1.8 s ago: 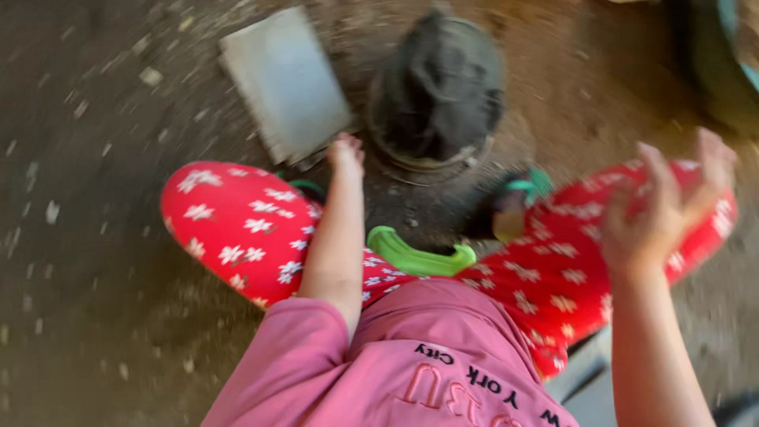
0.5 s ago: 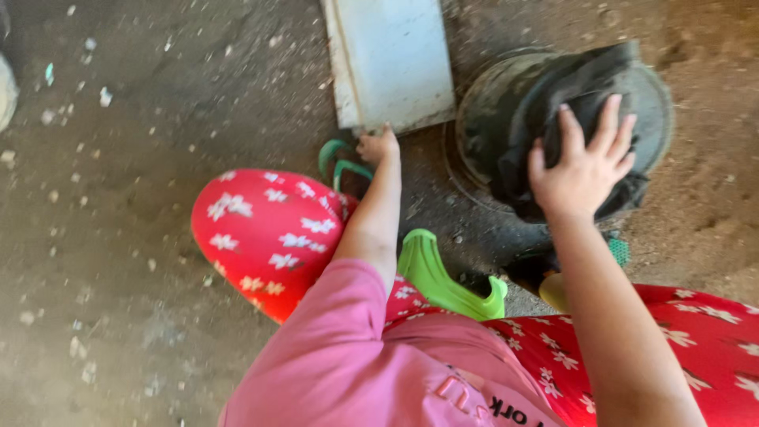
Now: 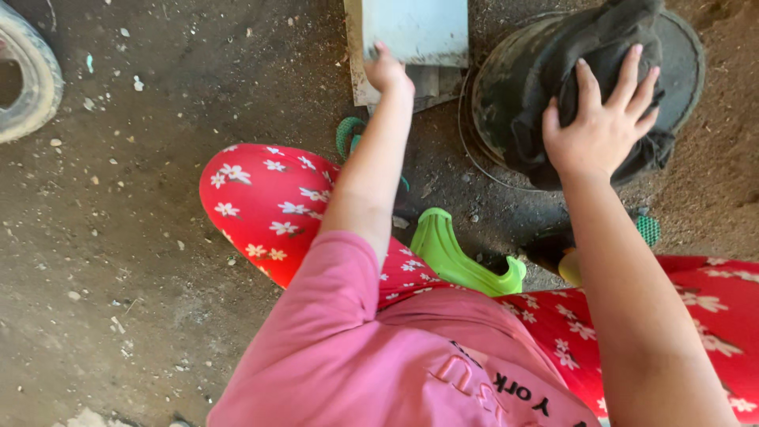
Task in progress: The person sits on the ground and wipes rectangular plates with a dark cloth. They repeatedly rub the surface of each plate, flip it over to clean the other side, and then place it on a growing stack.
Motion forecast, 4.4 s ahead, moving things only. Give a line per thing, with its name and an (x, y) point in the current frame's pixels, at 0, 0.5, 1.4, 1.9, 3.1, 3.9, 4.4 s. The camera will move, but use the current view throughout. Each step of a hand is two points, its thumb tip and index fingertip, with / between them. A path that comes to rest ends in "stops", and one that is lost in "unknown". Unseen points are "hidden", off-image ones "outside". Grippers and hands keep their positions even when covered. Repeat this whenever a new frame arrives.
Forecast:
dark cloth: (605, 85) (649, 29) (661, 38) (582, 3) (756, 15) outside outside
rectangular metal plate: (415, 28) outside (549, 62) (565, 83) (554, 67) (539, 66) (488, 48)
left hand: (374, 24)/(375, 28) outside (432, 55)/(439, 58) (437, 34)/(431, 28) (439, 48)/(424, 33) (667, 86)/(693, 43) outside
right hand: (561, 117)/(580, 76) (620, 80)/(638, 32) (612, 78)/(625, 37) (551, 44)/(544, 7) (700, 80)/(725, 39) outside outside

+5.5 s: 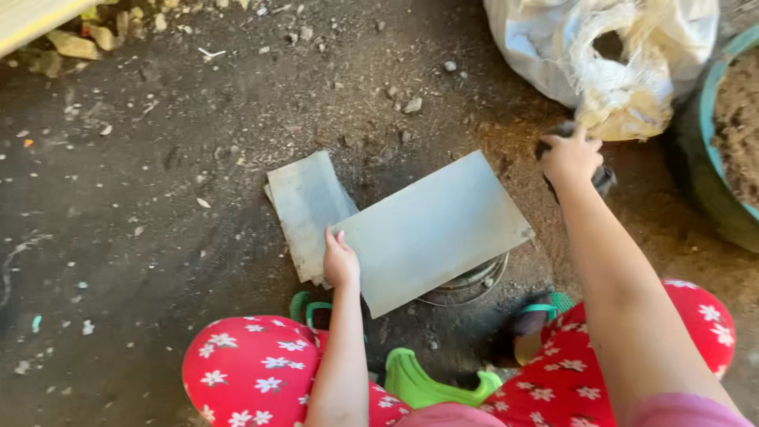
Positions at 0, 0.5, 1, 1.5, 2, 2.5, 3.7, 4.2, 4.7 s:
dark cloth: (569, 157) (449, 226) (580, 117) (563, 138) (553, 158) (439, 234) (630, 168) (668, 131) (679, 144)
rectangular metal plate: (429, 231) (419, 236) (426, 189) (425, 196) (434, 121) (404, 70) (451, 215) stops
left hand: (339, 233)/(327, 226) (336, 233)/(321, 222) (334, 182)/(339, 186) (335, 200)/(337, 203) (314, 194)/(314, 188) (325, 167)/(325, 160) (508, 179)/(520, 190) (557, 77)/(554, 87) (422, 140)/(413, 133)
right hand: (545, 147)/(541, 131) (443, 257)/(434, 244) (581, 127)/(577, 99) (547, 162)/(536, 147) (605, 140)/(584, 128) (454, 215)/(460, 209) (621, 153)/(658, 115) (658, 148)/(692, 117) (676, 131)/(715, 99)

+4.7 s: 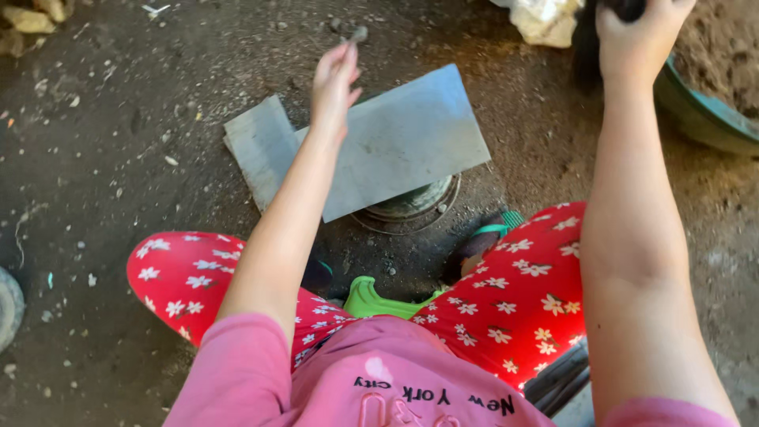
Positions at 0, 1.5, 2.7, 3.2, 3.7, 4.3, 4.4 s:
dark cloth: (599, 30) (346, 134) (560, 113) (531, 78) (572, 80) (551, 76) (541, 79)
rectangular metal plate: (397, 142) (412, 154) (382, 146) (382, 139) (382, 139) (388, 154) (382, 156)
left hand: (351, 66)/(346, 61) (324, 184)/(327, 191) (319, 194)/(323, 199) (404, 144)/(411, 170) unknown
right hand: (597, 17)/outside (344, 153)/(329, 138) (531, 110)/(516, 97) (549, 60)/(552, 20) (570, 72)/(563, 39) (560, 75)/(554, 42) (551, 75)/(545, 42)

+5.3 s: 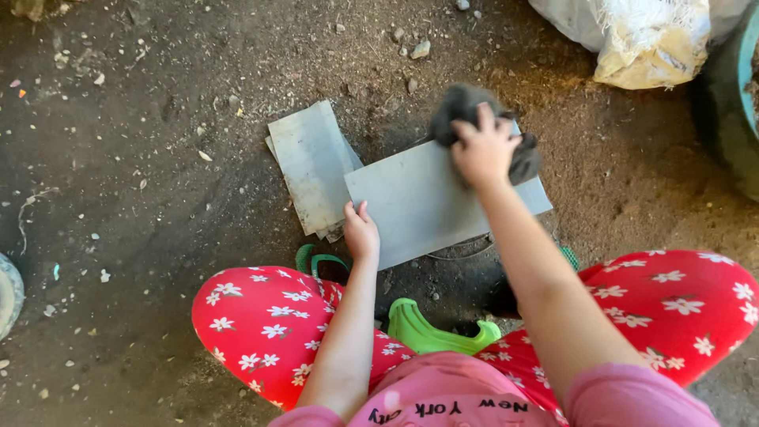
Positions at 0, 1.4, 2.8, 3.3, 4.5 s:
dark cloth: (480, 128) (528, 82) (475, 197) stops
rectangular metal plate: (441, 196) (450, 176) (446, 39) outside hidden
left hand: (364, 206)/(351, 204) (395, 168)/(391, 156) (379, 160)/(377, 140) (423, 140)/(420, 138) (369, 220)/(362, 221)
right hand: (461, 149)/(457, 130) (549, 129)/(527, 97) (515, 146)/(513, 117) outside (568, 232)/(575, 208)

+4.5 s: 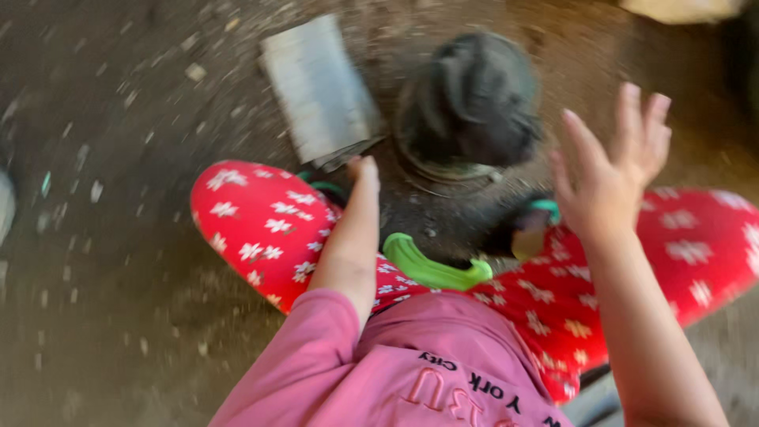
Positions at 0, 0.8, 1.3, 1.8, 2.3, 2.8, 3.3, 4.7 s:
dark cloth: (477, 101) (480, 113) (471, 93) (526, 20) (457, 100) (588, 24) (551, 88) (560, 15)
rectangular metal plate: (318, 89) (319, 103) (297, 33) (434, 85) (473, 134) (461, 120) (437, 108) (428, 94)
left hand: (364, 154)/(358, 155) (309, 157)/(308, 174) (242, 28)/(241, 35) (335, 66)/(342, 72) (365, 118)/(372, 122) (341, 109)/(354, 110) (356, 123)/(359, 120) (507, 14)/(542, 40)
right hand: (572, 163)/(584, 135) (477, 129)/(484, 94) (456, 120)/(465, 82) (523, 45)/(516, 6) (440, 114)/(437, 90) (574, 32)/(580, 1) (529, 124)/(534, 103) (588, 69)/(579, 28)

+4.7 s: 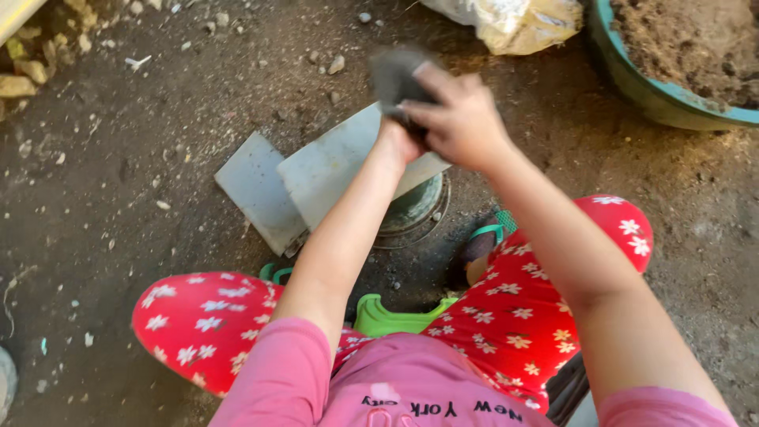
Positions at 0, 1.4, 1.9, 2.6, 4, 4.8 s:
dark cloth: (406, 89) (428, 125) (433, 151) (548, 89) (418, 65) (452, 80)
rectangular metal plate: (344, 168) (401, 243) (396, 236) (355, 185) (380, 164) (374, 167)
left hand: (392, 92)/(428, 100) (310, 167)/(307, 175) (371, 233)/(365, 231) (319, 154)/(311, 142) (327, 194)/(324, 198) (315, 217)/(315, 218)
right hand: (452, 114)/(427, 91) (436, 140)/(421, 119) (443, 165)/(432, 144) (558, 86)/(568, 50) (413, 92)/(407, 73) (441, 102)/(435, 83)

